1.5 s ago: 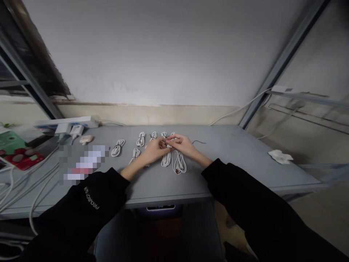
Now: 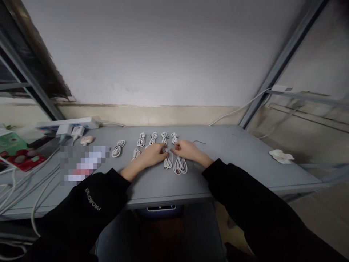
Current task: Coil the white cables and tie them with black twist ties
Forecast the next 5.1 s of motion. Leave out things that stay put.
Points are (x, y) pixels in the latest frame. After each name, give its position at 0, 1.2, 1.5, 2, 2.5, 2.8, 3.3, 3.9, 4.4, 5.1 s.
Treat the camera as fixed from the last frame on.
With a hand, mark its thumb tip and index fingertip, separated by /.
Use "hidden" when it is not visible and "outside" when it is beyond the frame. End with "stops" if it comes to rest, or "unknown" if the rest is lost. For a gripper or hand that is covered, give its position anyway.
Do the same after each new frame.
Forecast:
coiled white cable: (180, 164) (179, 163) (178, 161) (181, 154) (174, 152) (174, 147) (172, 144) (171, 146) (167, 149) (172, 143)
left hand: (167, 153)/(167, 150) (167, 153)/(167, 152) (171, 149)/(168, 152) (180, 153)/(177, 154) (180, 162)/(177, 160) (179, 156)/(176, 155) (179, 153)/(173, 153) (175, 151)/(174, 154) (168, 150)/(168, 152) (172, 146)/(172, 144)
right hand: (172, 150)/(178, 152) (169, 145)/(176, 149) (169, 140)/(175, 146) (177, 129)/(182, 137) (174, 146)/(174, 149) (178, 139)/(175, 141) (177, 138)/(169, 138) (174, 140)/(165, 136) (169, 145)/(162, 142) (172, 136)/(172, 137)

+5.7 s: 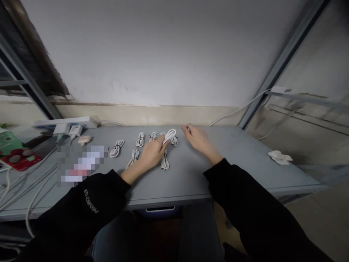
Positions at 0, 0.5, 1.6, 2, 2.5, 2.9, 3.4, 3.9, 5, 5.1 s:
black twist tie: hidden hidden (185, 133) (189, 120) (162, 141) (162, 138) (164, 140) stops
left hand: (169, 141)/(166, 144) (169, 141)/(166, 144) (169, 141)/(167, 145) (169, 140)/(167, 144) (167, 142)/(169, 144) (165, 139)/(168, 146) (166, 129)/(168, 146) (169, 129)/(168, 146) (165, 129)/(160, 144) (167, 132)/(163, 145)
right hand: (183, 129)/(184, 132) (195, 145)/(192, 146) (191, 138)/(183, 132) (192, 128)/(187, 119) (167, 141)/(161, 141) (168, 139)/(165, 139) (167, 140)/(166, 140) (167, 140)/(167, 140) (167, 141)/(171, 144) (168, 140)/(171, 143)

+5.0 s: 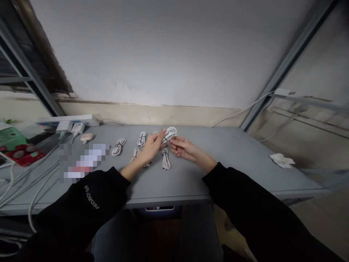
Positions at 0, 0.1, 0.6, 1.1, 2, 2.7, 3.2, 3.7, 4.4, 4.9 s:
coiled white cable: (167, 138) (170, 138) (176, 148) (172, 146) (169, 139) (169, 141) (169, 144) (168, 142) (169, 142) (169, 140)
left hand: (168, 128)/(162, 144) (170, 132)/(165, 145) (177, 148)/(171, 151) (177, 145)/(175, 146) (172, 139)/(172, 143) (172, 139)/(169, 139) (173, 141)/(169, 144) (171, 135)/(165, 140) (175, 145)/(172, 140) (173, 140)/(171, 141)
right hand: (170, 140)/(173, 144) (171, 140)/(173, 143) (171, 141)/(173, 142) (171, 139)/(173, 140) (169, 140)/(167, 136) (170, 136)/(169, 139) (170, 139)/(170, 141) (168, 139)/(168, 137) (170, 134)/(174, 139) (169, 134)/(171, 138)

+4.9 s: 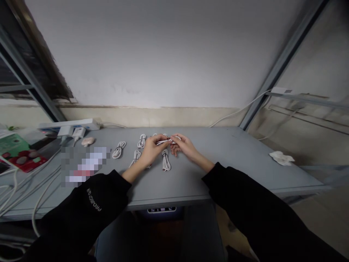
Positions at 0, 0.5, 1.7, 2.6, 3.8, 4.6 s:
coiled white cable: (168, 141) (170, 143) (169, 144) (170, 140) (166, 151) (164, 153)
black twist tie: (168, 140) hidden hidden hidden (164, 151) (163, 152)
left hand: (172, 141)/(170, 143) (168, 140)/(171, 141) (169, 140)/(169, 142) (171, 138)/(169, 140) (170, 146)/(167, 142) (169, 150)/(167, 147)
right hand: (168, 135)/(170, 139) (169, 139)/(166, 142) (169, 141)/(170, 139) (169, 142)/(170, 139) (166, 154)/(164, 155) (165, 156)/(160, 154)

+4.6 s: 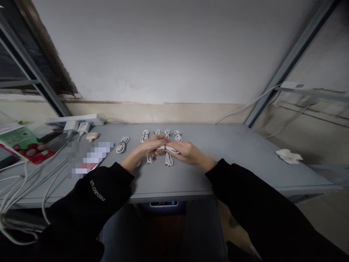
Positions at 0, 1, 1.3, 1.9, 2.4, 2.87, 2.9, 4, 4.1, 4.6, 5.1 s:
coiled white cable: (166, 148) (184, 148) (186, 152) stops
black twist tie: (165, 148) (184, 147) (184, 149) stops
left hand: (172, 146)/(170, 142) (163, 131)/(163, 133) (163, 133)/(164, 134) (161, 132)/(163, 132) (160, 132)/(162, 131) (160, 134)/(162, 133) (160, 135)/(162, 133) (158, 139)/(161, 141) (159, 138)/(162, 140) (160, 137)/(163, 139) (161, 136)/(164, 138)
right hand: (168, 151)/(163, 149) (179, 146)/(186, 148) (178, 151)/(191, 151) (179, 131)/(189, 139) (189, 131)/(189, 130) (186, 131)/(188, 131) stops

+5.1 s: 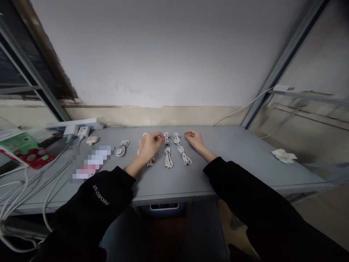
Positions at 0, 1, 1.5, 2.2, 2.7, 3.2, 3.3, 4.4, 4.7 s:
coiled white cable: (123, 148) (123, 148) hidden hidden (164, 134) (170, 139) (170, 139) (169, 137) (169, 136)
left hand: (161, 138)/(164, 140) (134, 136)/(131, 129) (133, 143)/(128, 139) (134, 146)/(131, 140) (162, 133)/(165, 130) (170, 146)/(176, 141) (171, 148)/(176, 141) (169, 142)/(171, 138) (167, 141)/(170, 137)
right hand: (185, 135)/(185, 135) (185, 135)/(184, 135) (184, 136)/(183, 136) (183, 136)/(182, 136) (177, 135)/(178, 134) (173, 139)/(175, 138) (173, 138)/(175, 138) (174, 140)/(175, 142) (173, 139)/(173, 139)

